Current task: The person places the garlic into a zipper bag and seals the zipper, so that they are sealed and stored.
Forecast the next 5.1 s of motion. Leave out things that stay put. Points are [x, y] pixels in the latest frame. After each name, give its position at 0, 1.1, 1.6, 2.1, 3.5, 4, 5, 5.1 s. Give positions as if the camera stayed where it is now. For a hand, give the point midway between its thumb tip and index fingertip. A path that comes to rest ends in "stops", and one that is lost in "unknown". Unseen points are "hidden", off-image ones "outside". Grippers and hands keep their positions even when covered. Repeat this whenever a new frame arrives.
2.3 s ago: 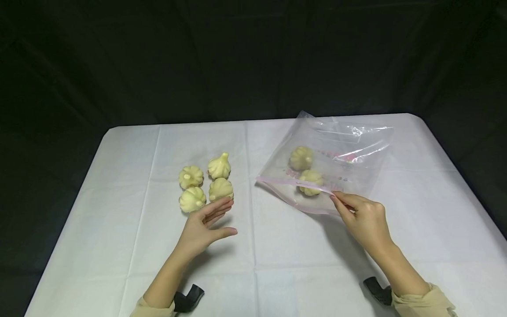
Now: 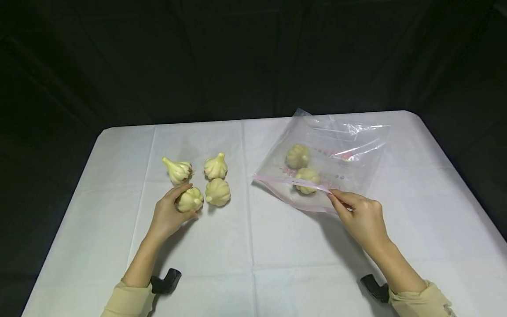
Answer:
garlic bulb: [190, 200] [188, 205] [191, 202] [207, 203] [266, 209] [281, 206] [300, 200] [300, 200]
left hand: [206, 198] [205, 201] [208, 200] [222, 200] [279, 207] [293, 204] [311, 198] [312, 199]

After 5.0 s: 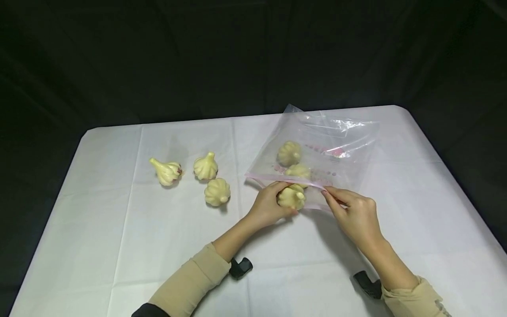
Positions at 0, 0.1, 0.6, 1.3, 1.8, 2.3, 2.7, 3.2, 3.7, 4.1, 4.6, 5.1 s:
garlic bulb: [292, 198] [291, 198] [293, 196] [294, 187] [296, 185] [297, 181] [297, 177] [296, 174] stops
left hand: [303, 196] [304, 196] [304, 194] [304, 184] [306, 181] [306, 177] [305, 176] [304, 183] [304, 183] [295, 183] [293, 194] unknown

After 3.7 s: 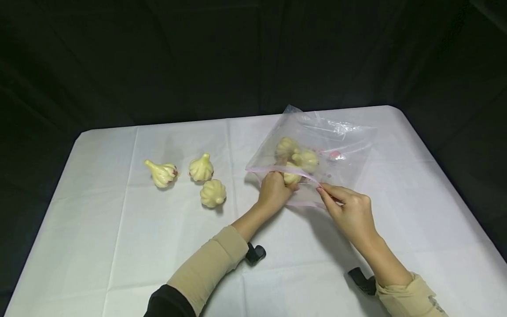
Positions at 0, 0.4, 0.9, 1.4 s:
left hand: [300, 183] [291, 184] [289, 195] unknown

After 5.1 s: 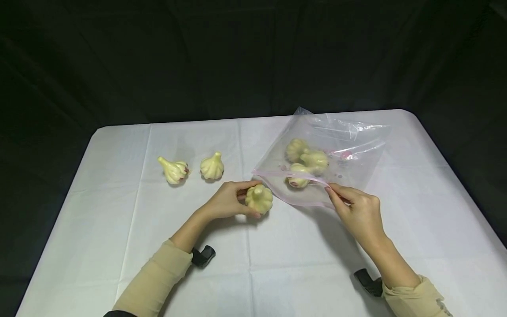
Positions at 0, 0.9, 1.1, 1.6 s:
garlic bulb: [259, 199] [286, 197] [287, 196] hidden
left hand: [269, 196] [294, 194] [296, 192] unknown

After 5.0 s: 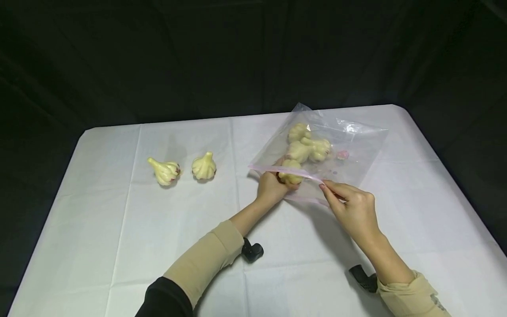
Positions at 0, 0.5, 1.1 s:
left hand: [299, 171] [289, 181] [282, 186]

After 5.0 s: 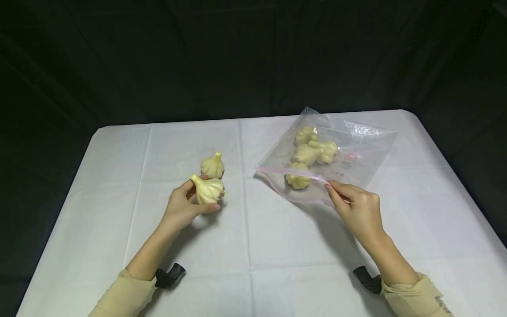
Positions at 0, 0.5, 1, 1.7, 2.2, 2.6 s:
garlic bulb: [208, 190] [249, 195] [263, 190] [279, 190] [287, 189] hidden
left hand: [224, 189] [261, 194] [276, 192] [291, 190] [296, 189] unknown

